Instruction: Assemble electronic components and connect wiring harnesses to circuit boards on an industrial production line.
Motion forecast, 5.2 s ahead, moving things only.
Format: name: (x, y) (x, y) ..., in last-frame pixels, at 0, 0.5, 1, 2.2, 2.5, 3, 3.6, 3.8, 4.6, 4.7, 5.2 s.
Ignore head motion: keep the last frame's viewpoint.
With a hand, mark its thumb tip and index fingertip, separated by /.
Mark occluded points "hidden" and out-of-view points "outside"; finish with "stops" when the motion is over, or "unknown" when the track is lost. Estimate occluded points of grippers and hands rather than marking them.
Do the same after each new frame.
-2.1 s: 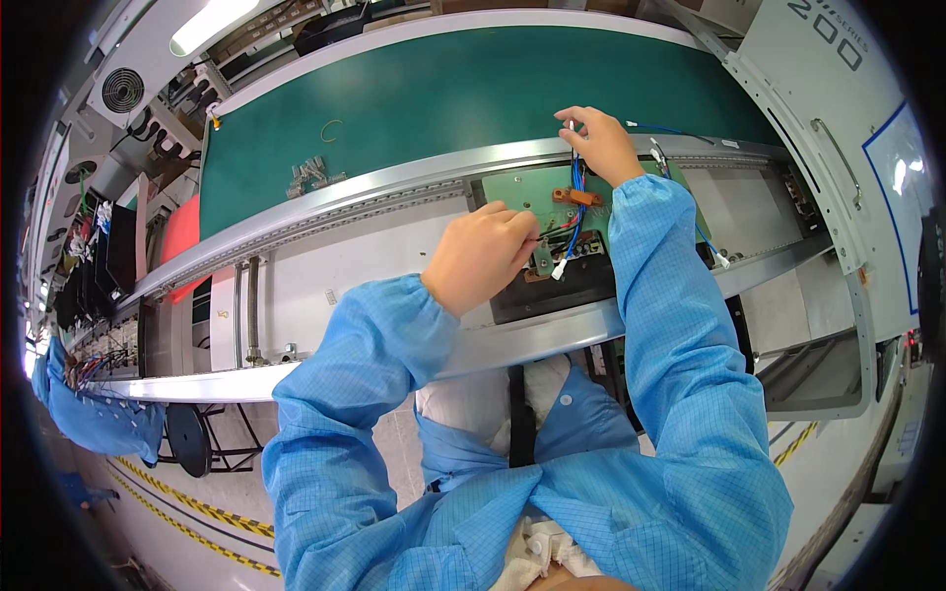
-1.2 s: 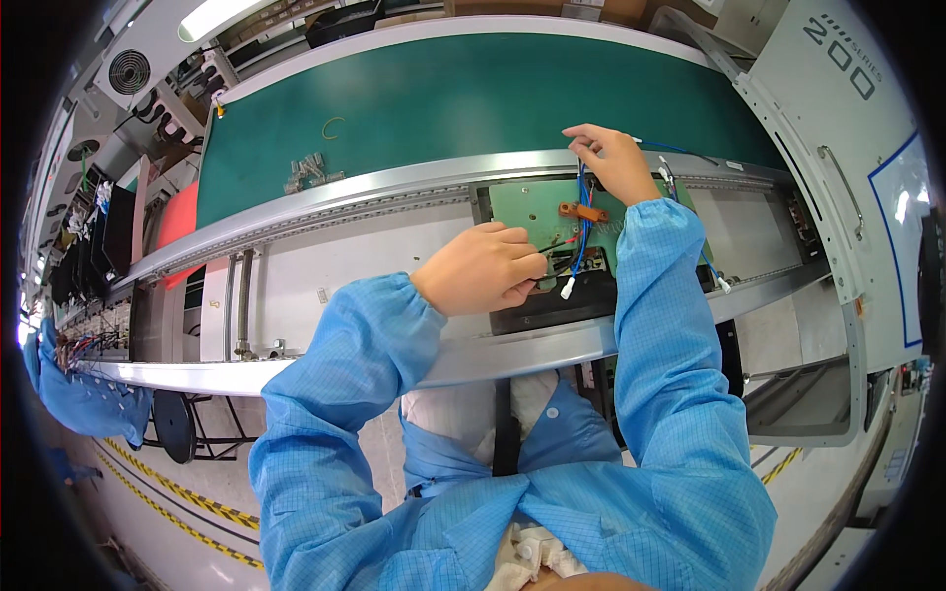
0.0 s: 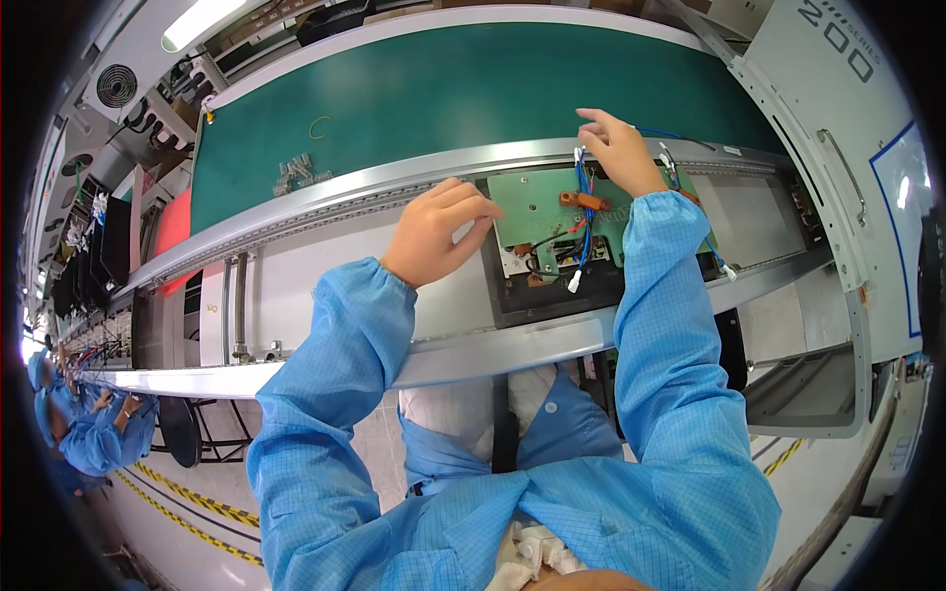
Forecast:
blue wire bundle with white connectors: (708, 244) (708, 244) (708, 244) (677, 233) (693, 263) (698, 271) (687, 233) (687, 233) (707, 195) (711, 196) (722, 204)
left hand: (485, 222)/(495, 218) (485, 237)/(506, 237) (476, 237)/(498, 236) (375, 221)/(389, 216) (339, 240)/(355, 237) (331, 249)/(346, 246) (377, 232)/(393, 231) (392, 213)/(407, 212) (447, 197)/(461, 197) (449, 198)/(465, 198) (456, 201)/(472, 200)
right hand: (579, 138)/(574, 119) (581, 140)/(569, 120) (580, 153)/(571, 144) (660, 139)/(650, 123) (673, 162)/(662, 135) (676, 179)/(658, 176) (708, 171)/(698, 159) (718, 201)/(709, 210) (718, 203)/(721, 222) (723, 205)/(728, 224) (734, 219)/(729, 230)

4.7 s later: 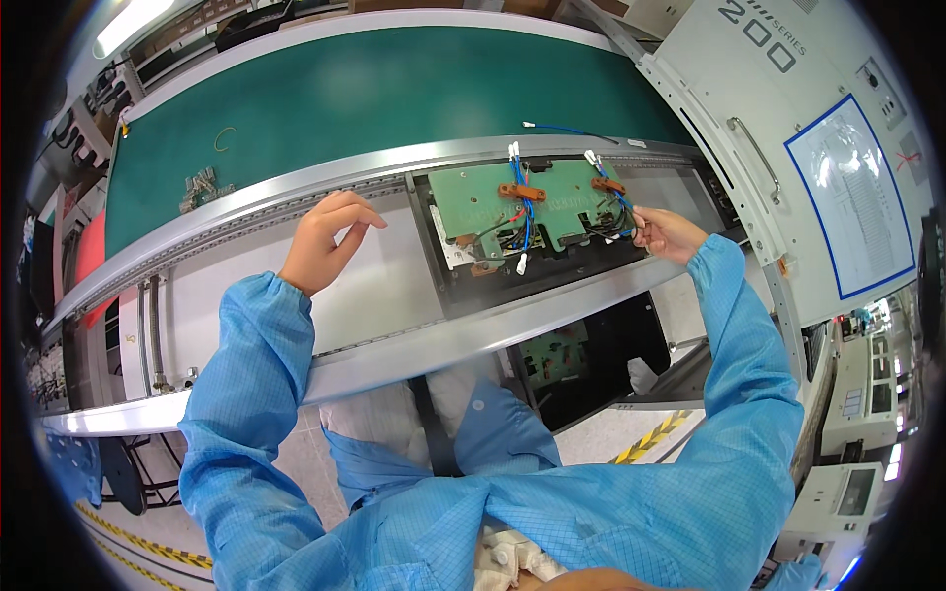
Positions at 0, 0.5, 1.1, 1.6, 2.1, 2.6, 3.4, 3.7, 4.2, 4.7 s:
blue wire bundle with white connectors: (526, 207) (526, 207) (526, 207) (526, 207) (526, 207) (526, 207) (606, 213) (608, 211) (609, 213) (521, 199)
blue wire bundle with white connectors: (624, 204) (636, 211) (643, 212) (650, 210) (653, 212) (677, 215) stops
left hand: (361, 224)/(376, 223) (367, 228)/(384, 226) (377, 230)/(395, 230) (383, 233)/(402, 232) (381, 233)/(401, 232) (399, 228)/(418, 229) (425, 224)/(442, 227) stops
right hand: (634, 206)/(639, 224) (646, 219)/(641, 230) (653, 223)/(643, 237) (660, 217)/(654, 236) (660, 234)/(652, 238) (653, 278)/(641, 279) (616, 225)/(606, 248) (617, 215)/(618, 244) (611, 236)/(602, 248) (628, 290)/(629, 282)

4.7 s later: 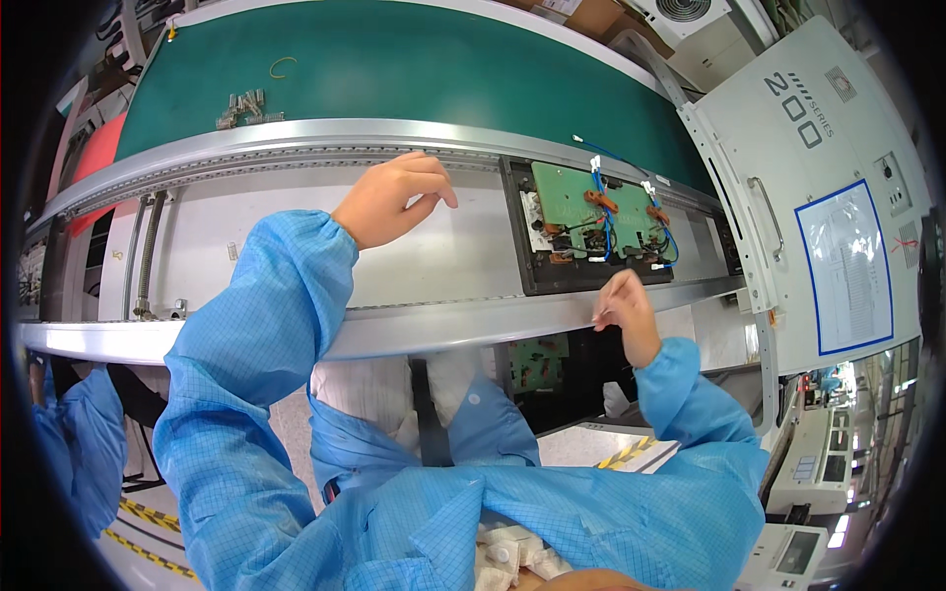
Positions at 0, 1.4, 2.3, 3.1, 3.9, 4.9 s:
left hand: (431, 196)/(446, 203) (237, 160)/(257, 167) (201, 194)/(225, 196) (173, 174)/(197, 164) (122, 234)/(141, 230) (342, 197)/(365, 201)
right hand: (602, 301)/(605, 293) (204, 242)/(220, 242) (261, 183)/(271, 190) (409, 183)/(409, 206) (534, 229)/(530, 248) (450, 237)/(441, 242)

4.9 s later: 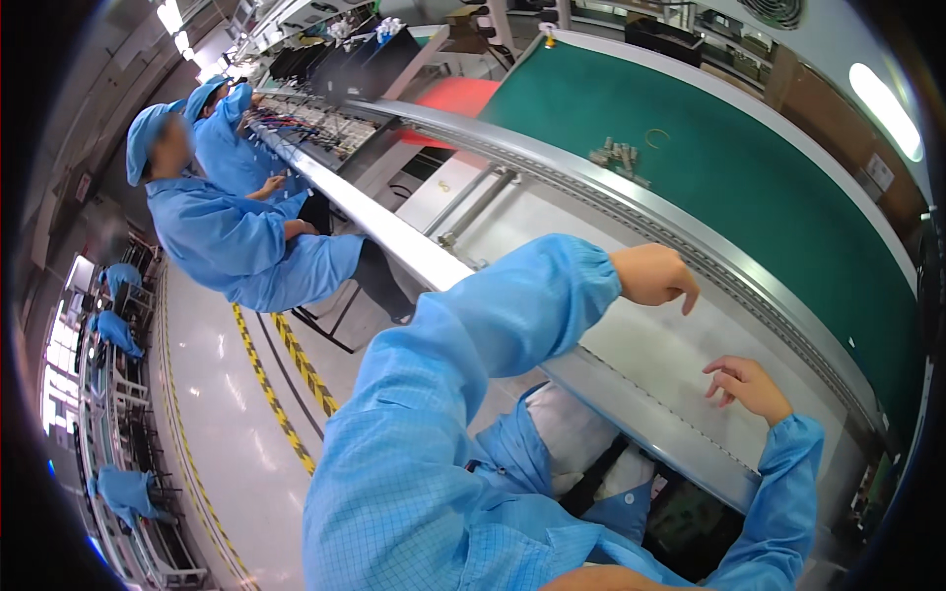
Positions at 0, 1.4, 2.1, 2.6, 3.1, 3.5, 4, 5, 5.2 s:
black carrier tray with two white circuit boards: (337, 136) (337, 136) (337, 136) (364, 133) (366, 131) (374, 135) (403, 152) (499, 205) (503, 208)
left hand: (671, 293)/(686, 309) (692, 257)/(701, 266) (643, 241)/(648, 239) (617, 241)/(618, 239) (611, 261)/(613, 259) (611, 287)/(613, 287) (613, 320)/(617, 320) (479, 411)/(499, 405) (525, 436)/(534, 430)
right hand: (720, 379)/(710, 376) (598, 251)/(585, 253) (405, 153)/(414, 169) (398, 154)/(403, 167) (397, 155)/(402, 168) (406, 163)/(407, 178) (446, 184)/(443, 203) (574, 252)/(568, 272) (591, 276)/(585, 287)

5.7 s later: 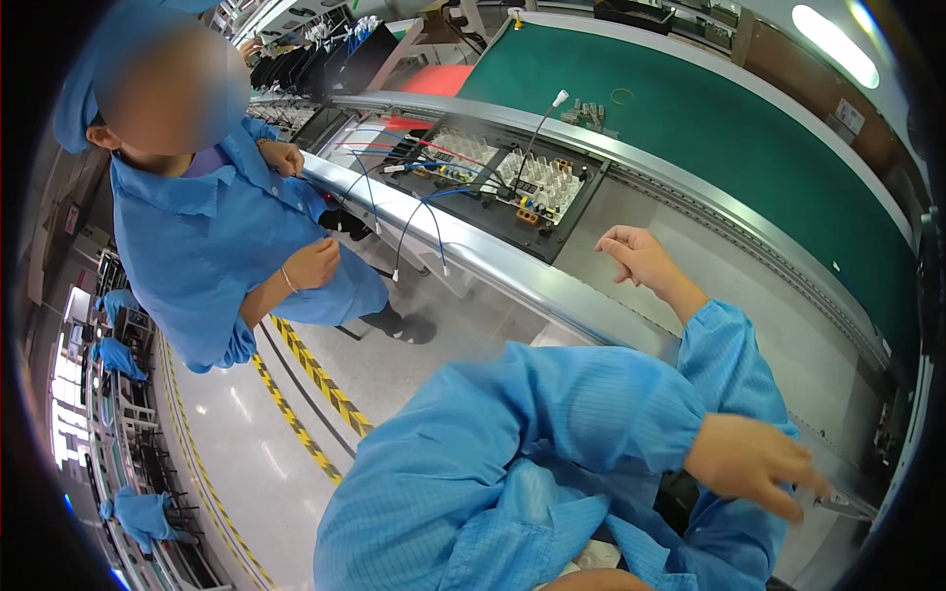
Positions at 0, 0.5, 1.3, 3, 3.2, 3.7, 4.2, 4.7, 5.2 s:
black carrier tray with two white circuit boards: (495, 177) (504, 177) (588, 224) (619, 244) stops
green fixture cover plate with orange clamps: hidden hidden hidden hidden hidden hidden (716, 498) (654, 540) (564, 481)
left hand: (767, 505)/(796, 500) (665, 435)/(694, 422) (375, 305)/(361, 271) (397, 399)/(398, 389) (401, 395)/(401, 387) (423, 380)/(426, 377) (447, 355)/(454, 351) (554, 450)/(584, 405) (478, 412)/(495, 394)
right hand: (604, 236)/(601, 251) (566, 219)/(592, 257) (680, 284)/(676, 309) (650, 429)/(657, 418) (653, 425)/(656, 414) (684, 474)/(684, 463) (706, 529)/(713, 528) (701, 579)/(702, 584) (658, 559)/(661, 548)

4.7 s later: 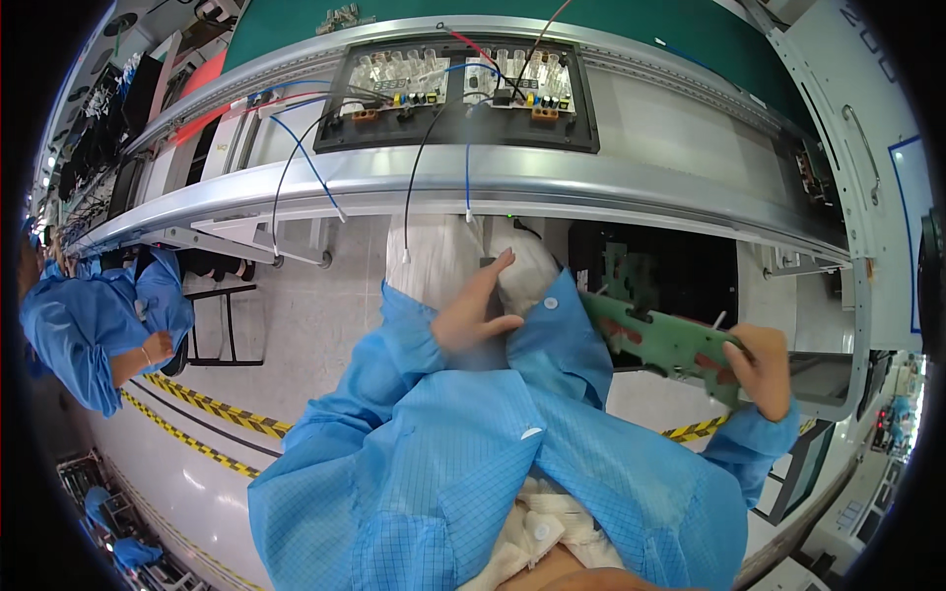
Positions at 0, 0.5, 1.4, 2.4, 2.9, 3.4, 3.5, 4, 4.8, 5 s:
green fixture cover plate with orange clamps: (662, 340) (555, 328) (489, 337) (493, 350) (420, 68) outside outside outside outside outside
single blue wire with white connector: (296, 84) (296, 84) (296, 84) (296, 84) (296, 84) (296, 84) (296, 84) (284, 111) (402, 122) (395, 145)
left hand: (512, 317)/(512, 258) (420, 323)/(424, 296) (385, 336)/(386, 334) (367, 352)/(368, 327) (142, 119)/(144, 102) outside outside (286, 131)/(292, 83) (367, 88)/(381, 91) (365, 106)/(391, 104)
right hand: (731, 348)/(735, 352) (689, 340)/(684, 329) (574, 315)/(576, 300) (585, 305)/(588, 290) (695, 137)/(716, 63) outside outside outside outside (423, 247)/(413, 227)

